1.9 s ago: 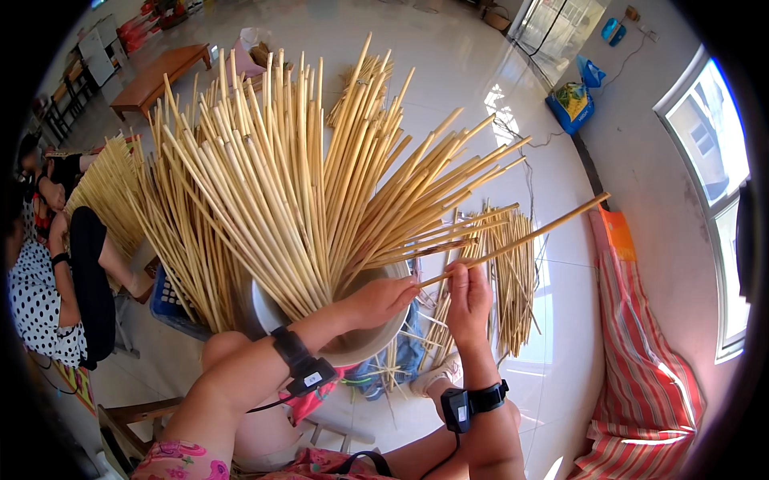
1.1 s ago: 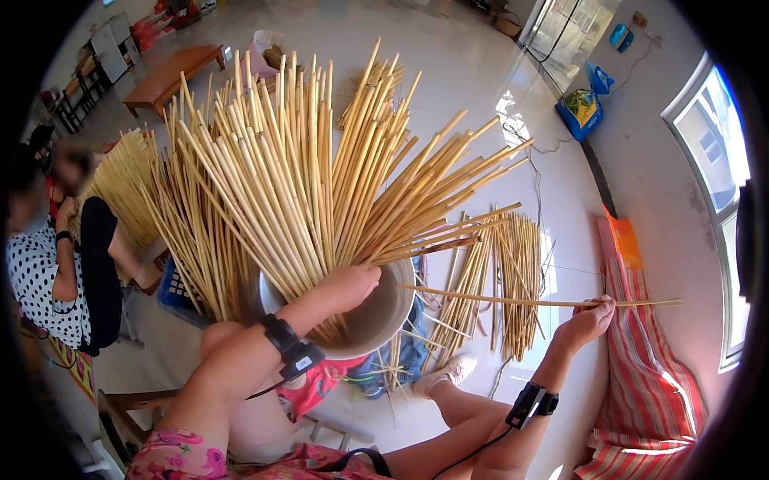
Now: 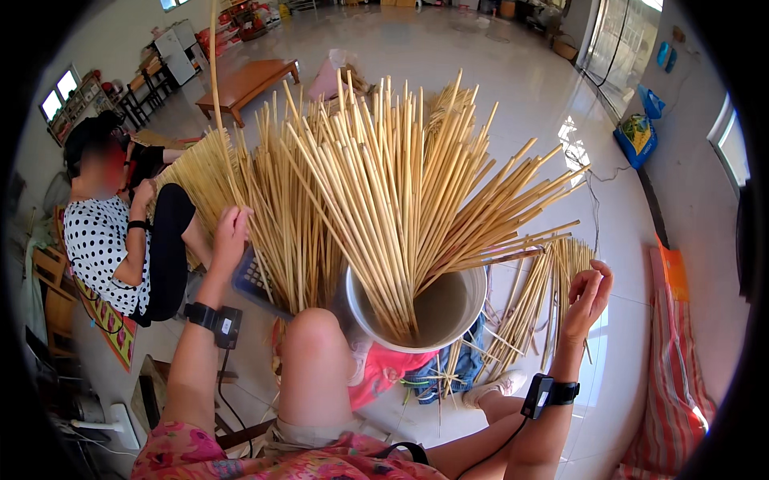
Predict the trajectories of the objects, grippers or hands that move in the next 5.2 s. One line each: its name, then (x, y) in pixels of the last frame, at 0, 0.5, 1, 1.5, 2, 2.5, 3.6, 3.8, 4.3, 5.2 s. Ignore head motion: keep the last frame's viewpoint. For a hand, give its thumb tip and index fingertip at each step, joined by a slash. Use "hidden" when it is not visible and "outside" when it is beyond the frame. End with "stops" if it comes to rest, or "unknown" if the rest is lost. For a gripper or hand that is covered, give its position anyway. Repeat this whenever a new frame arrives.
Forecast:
long pale yellow stalk: (219, 120) (239, 207) hidden hidden hidden hidden hidden hidden hidden hidden
long pale yellow stalk: hidden hidden hidden hidden hidden hidden (558, 260) (556, 267) (560, 247) (577, 265)
left hand: (244, 213)/(250, 214) (264, 269)/(267, 273) (262, 273)/(260, 281) (351, 224)/(344, 229) (396, 213)/(392, 212) (388, 210)/(385, 204) (436, 300)/(428, 287) (432, 309)/(429, 308) (479, 288)/(480, 296) (493, 295)/(490, 307)
right hand: (599, 271)/(592, 262) (568, 263)/(560, 261) (549, 260)/(542, 265) (525, 261)/(521, 265) (429, 276)/(433, 277) (403, 259)/(411, 260) (502, 279)/(507, 274) (496, 285)/(500, 280) (495, 285)/(496, 281) (521, 284)/(518, 280)

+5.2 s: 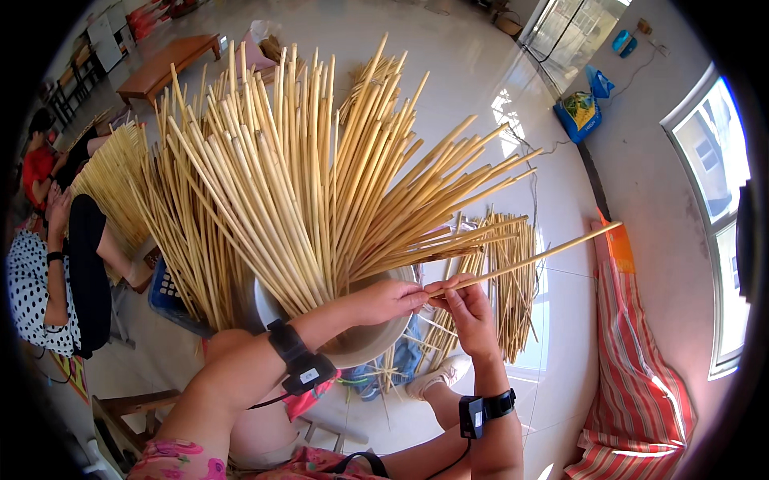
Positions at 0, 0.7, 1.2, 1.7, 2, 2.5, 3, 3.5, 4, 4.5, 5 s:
long pale yellow stalk: (524, 263) (524, 269) (517, 271) (525, 266) (527, 264) (523, 264) (522, 268) (523, 272) (525, 278) (526, 277) (520, 264)
left hand: (425, 298)/(423, 310) (411, 295)/(395, 310) (403, 300)/(414, 297) (405, 302)/(415, 303) (406, 296)/(402, 303) (408, 293)/(406, 303) (404, 291)/(400, 300) (401, 290)/(396, 297) (403, 291)/(395, 297) (403, 293)/(395, 296) (405, 296)/(409, 301)
right hand: (457, 287)/(453, 282) (488, 277)/(483, 274) (496, 275)/(490, 273) (492, 275)/(486, 271) (474, 278)/(469, 274) (479, 276)/(472, 272) (474, 281)/(470, 275) (471, 283)/(466, 277) (467, 288)/(463, 284) (466, 286)/(462, 283) (479, 276)/(473, 273)

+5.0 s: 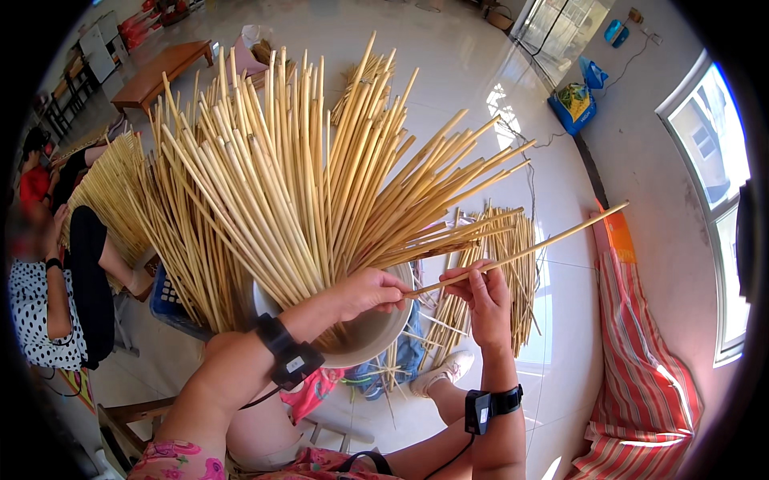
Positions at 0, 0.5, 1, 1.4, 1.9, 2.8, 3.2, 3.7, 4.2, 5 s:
long pale yellow stalk: (517, 257) (521, 257) (521, 259) (526, 257) (525, 254) (468, 264) (465, 274) (477, 238) (530, 266) (520, 278)
left hand: (403, 294)/(407, 298) (406, 291)/(403, 302) (407, 293)/(407, 304) (406, 292)/(409, 304) (408, 297)/(420, 305) (363, 287)/(355, 276) (365, 285)/(371, 290) (400, 296)/(399, 299) (395, 301)/(388, 303) (398, 311)/(414, 311)
right hand: (476, 270)/(469, 268) (469, 271)/(466, 269) (468, 270)/(467, 270) (463, 272)/(463, 269) (470, 270)/(469, 269) (427, 283)/(427, 278) (421, 286)/(421, 280) (418, 282)/(416, 280) (526, 263)/(509, 269) (542, 267)/(527, 273)

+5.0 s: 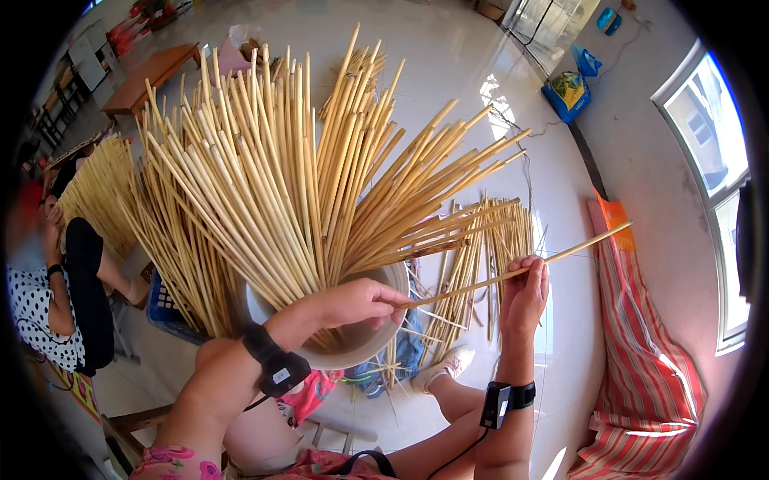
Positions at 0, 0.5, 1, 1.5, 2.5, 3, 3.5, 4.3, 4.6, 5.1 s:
long pale yellow stalk: (519, 272) (515, 266) (522, 264) (517, 259) (527, 259) (529, 260) (528, 260) (529, 262) (510, 262) (475, 258)
left hand: (395, 309)/(411, 309) (391, 302)/(395, 307) (391, 301)/(398, 300) (388, 306)/(401, 306) (397, 304)/(402, 316) (397, 299)/(401, 311) (396, 300)/(402, 311) (385, 296)/(396, 293) (361, 291)/(352, 278) (378, 286)/(377, 300)
right hand: (541, 261)/(527, 267) (526, 258)/(511, 263) (528, 259)/(511, 263) (514, 255)/(498, 266) (520, 257)/(507, 269) (523, 257)/(509, 270) (520, 255)/(507, 269) (516, 258)/(508, 263) (442, 276)/(442, 277) (418, 290)/(417, 290)

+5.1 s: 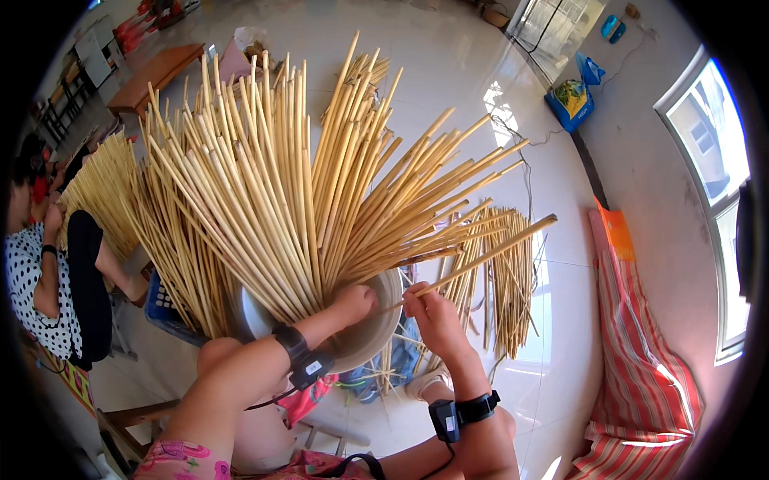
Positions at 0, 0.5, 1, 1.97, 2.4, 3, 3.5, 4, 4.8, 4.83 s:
long pale yellow stalk: (469, 266) (519, 255) (527, 284) (508, 274) (505, 267) (504, 261) (501, 262) (501, 260) (506, 254) (505, 253)
left hand: (373, 291)/(372, 306) (404, 298)/(398, 302) (395, 312)/(391, 314) (398, 310)/(401, 315) (399, 304)/(393, 319) (400, 305)/(396, 321) (398, 310)/(404, 322) (398, 313)/(401, 330) (398, 317)/(394, 330) (398, 317)/(394, 331)
right hand: (411, 298)/(410, 298) (460, 272)/(446, 281) (550, 272)/(530, 284) (502, 262)/(489, 279) (470, 264)/(459, 283) (474, 265)/(463, 277) (478, 264)/(466, 277) (476, 264)/(467, 280) (466, 265)/(460, 279) (467, 265)/(460, 278)

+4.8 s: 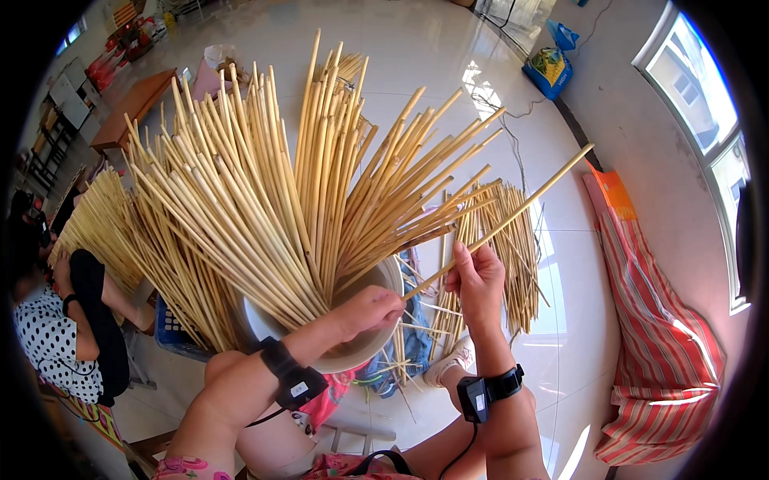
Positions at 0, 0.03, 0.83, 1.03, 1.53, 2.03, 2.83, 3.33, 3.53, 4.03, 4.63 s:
long pale yellow stalk: (500, 227) (499, 226) (506, 248) (464, 236) (507, 222) (522, 260) (514, 257) (514, 254) (516, 253) (473, 160) (263, 199)
left hand: (402, 305)/(400, 319) (401, 305)/(399, 320) (362, 289)/(350, 276) (353, 288)/(353, 287) (399, 288)/(396, 300) (392, 316)/(408, 315) (397, 313)/(406, 322) (398, 313)/(399, 321) (403, 310)/(400, 319) (398, 276)/(408, 280) (370, 244)/(378, 242)
right hand: (461, 243)/(458, 259) (462, 243)/(458, 258) (433, 269)/(437, 269) (414, 273)/(416, 273) (453, 248)/(446, 256) (540, 240)/(529, 256) (527, 236)/(517, 256) (516, 237)/(510, 256) (514, 237)/(508, 256) (449, 260)/(436, 275) (419, 267)/(400, 280)

